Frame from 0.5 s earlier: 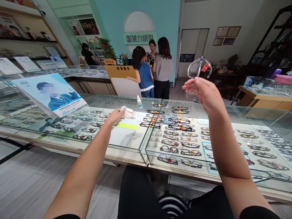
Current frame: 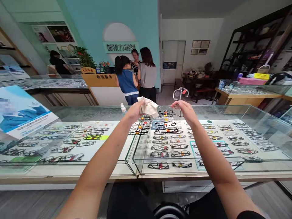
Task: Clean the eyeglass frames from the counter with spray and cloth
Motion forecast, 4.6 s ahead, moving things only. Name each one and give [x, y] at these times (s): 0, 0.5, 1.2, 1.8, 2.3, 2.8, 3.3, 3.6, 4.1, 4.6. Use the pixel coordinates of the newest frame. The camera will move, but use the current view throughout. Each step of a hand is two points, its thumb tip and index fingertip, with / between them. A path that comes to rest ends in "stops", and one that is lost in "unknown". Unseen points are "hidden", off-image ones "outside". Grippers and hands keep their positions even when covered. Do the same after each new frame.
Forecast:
clear-framed eyeglasses with red tag: [179, 100] [175, 102] [175, 106] [172, 106] [171, 106] [170, 107] [169, 108] [169, 108] [165, 105] [169, 108]
beige cleaning cloth: [149, 107] [168, 114] [168, 114] [168, 116] [167, 117] [168, 118] [167, 119] [168, 119] [165, 114] [166, 118]
left hand: [147, 100]/[147, 103] [166, 109]/[167, 114] [168, 114]/[167, 117] [173, 115]/[170, 116] [174, 118]/[171, 123] [175, 120]/[173, 119] [172, 114]/[170, 117] [171, 113]/[171, 120] [169, 113]/[166, 114] [167, 110]/[167, 116]
right hand: [178, 100]/[172, 106] [176, 104]/[170, 109] [173, 107]/[168, 112] [171, 108]/[166, 113] [171, 109]/[166, 113] [171, 108]/[167, 113] [169, 109]/[162, 113] [170, 109]/[164, 115] [170, 112]/[172, 111] [170, 109]/[167, 113]

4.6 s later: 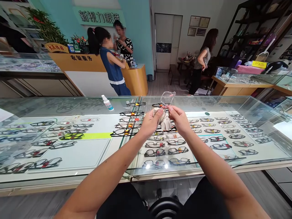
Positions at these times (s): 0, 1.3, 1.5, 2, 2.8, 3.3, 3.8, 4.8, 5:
clear-framed eyeglasses with red tag: [167, 104] [172, 101] [170, 102] [172, 102] [177, 99] [179, 99] [178, 100] [173, 106] [175, 105]
beige cleaning cloth: [163, 119] [166, 116] [162, 113] [162, 113] [170, 113] [170, 112] [171, 113] [152, 108] [152, 109]
left hand: [165, 109]/[163, 113] [162, 106]/[164, 111] [157, 102]/[160, 106] [154, 111]/[159, 106] [161, 111]/[162, 109] [159, 109]/[160, 109] [159, 116]/[165, 114] [151, 100]/[148, 98] [151, 100]/[148, 99]
right hand: [169, 106]/[164, 111] [172, 105]/[168, 107] [171, 106]/[168, 109] [173, 105]/[170, 107] [179, 102]/[176, 104] [181, 101]/[178, 103] [181, 101]/[177, 103] [177, 105]/[174, 109] [179, 103]/[176, 108]

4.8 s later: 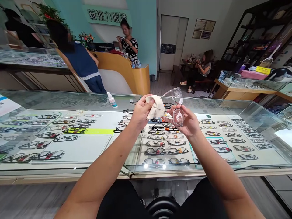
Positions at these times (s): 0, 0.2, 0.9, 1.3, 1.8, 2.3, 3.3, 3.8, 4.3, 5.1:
clear-framed eyeglasses with red tag: [177, 106] [179, 105] [175, 106] [177, 105] [177, 105] [178, 104] [180, 103] [180, 103] [178, 103] [168, 111]
beige cleaning cloth: [156, 107] [156, 107] [155, 108] [158, 108] [159, 110] [159, 109] [159, 112] [161, 110] [155, 109] [164, 105]
left hand: [156, 99]/[152, 96] [156, 98]/[153, 98] [155, 98]/[153, 97] [157, 99]/[154, 98] [161, 100]/[157, 100] [160, 100]/[157, 100] [159, 99]/[158, 100] [154, 95]/[155, 102] [148, 91]/[147, 100] [160, 100]/[155, 106]
right hand: [181, 105]/[178, 109] [183, 103]/[180, 107] [178, 105]/[176, 108] [180, 104]/[178, 106] [181, 103]/[178, 105] [181, 102]/[178, 104] [183, 101]/[182, 102] [183, 102]/[180, 103] [180, 104]/[176, 106] [165, 113]/[167, 119]

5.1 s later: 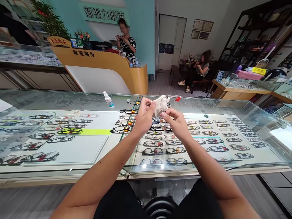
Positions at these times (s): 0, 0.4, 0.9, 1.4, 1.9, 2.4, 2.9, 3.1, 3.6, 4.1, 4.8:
clear-framed eyeglasses with red tag: [165, 111] [164, 111] [164, 111] [163, 111] [164, 114] [163, 112] [163, 113] [163, 113] [165, 110] [173, 101] [167, 104]
beige cleaning cloth: [160, 105] [161, 104] [165, 106] [166, 109] [166, 111] [164, 109] [164, 111] [165, 109] [166, 107] [169, 118] [165, 118]
left hand: [157, 101]/[151, 106] [161, 104]/[159, 107] [164, 107]/[164, 108] [167, 112]/[163, 111] [161, 104]/[162, 113] [167, 114]/[162, 109] [162, 108]/[161, 112] [167, 116]/[163, 110] [157, 102]/[161, 107] [167, 111]/[167, 118] [175, 121]/[170, 118]
right hand: [161, 113]/[164, 119] [160, 113]/[163, 119] [162, 116]/[164, 121] [164, 117]/[161, 117] [166, 116]/[165, 120] [165, 115]/[162, 117] [166, 114]/[165, 118] [166, 114]/[165, 117] [169, 110]/[166, 115] [176, 102]/[172, 108] [170, 106]/[165, 110]

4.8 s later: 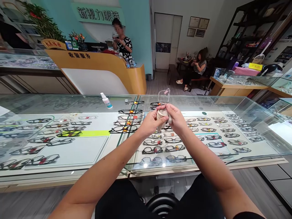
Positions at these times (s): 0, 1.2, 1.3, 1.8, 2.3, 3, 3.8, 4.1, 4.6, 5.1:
clear-framed eyeglasses with red tag: [164, 103] [160, 106] [158, 107] [157, 109] [155, 108] [158, 105] [156, 107] [157, 102] [156, 108] [156, 108]
beige cleaning cloth: [162, 116] [154, 108] [154, 110] [154, 112] [151, 110] [155, 110] [159, 110] [167, 114] [167, 116] [164, 115]
left hand: [172, 118]/[167, 116] [149, 98]/[154, 106] [151, 99]/[155, 109] [158, 105]/[159, 109] [147, 97]/[151, 107] unknown
right hand: [166, 104]/[162, 108] [165, 107]/[161, 115] [162, 109]/[159, 119] [162, 109]/[160, 118] [159, 111]/[156, 119] [163, 108]/[159, 115] [162, 110]/[157, 117] [168, 105]/[165, 113] [164, 110]/[162, 118] [166, 105]/[162, 116]

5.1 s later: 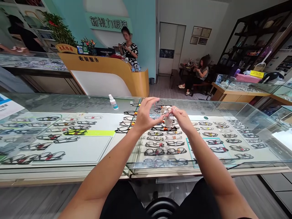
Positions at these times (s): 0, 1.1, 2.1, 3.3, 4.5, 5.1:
clear-framed eyeglasses with red tag: [162, 109] [155, 63] [160, 71] [166, 69] [158, 66] [162, 69]
beige cleaning cloth: [169, 117] [207, 78] [196, 81] [194, 79] [197, 76] [198, 79]
left hand: [164, 114]/[160, 100] [152, 71]/[124, 40] [160, 82]/[137, 59] [162, 84]/[140, 56] [157, 78]/[135, 55] [159, 79]/[139, 57]
right hand: [171, 107]/[166, 117] [187, 79]/[197, 80] [174, 80]/[184, 71] [178, 80]/[184, 66] [188, 67]/[185, 66] [190, 65]/[188, 78]

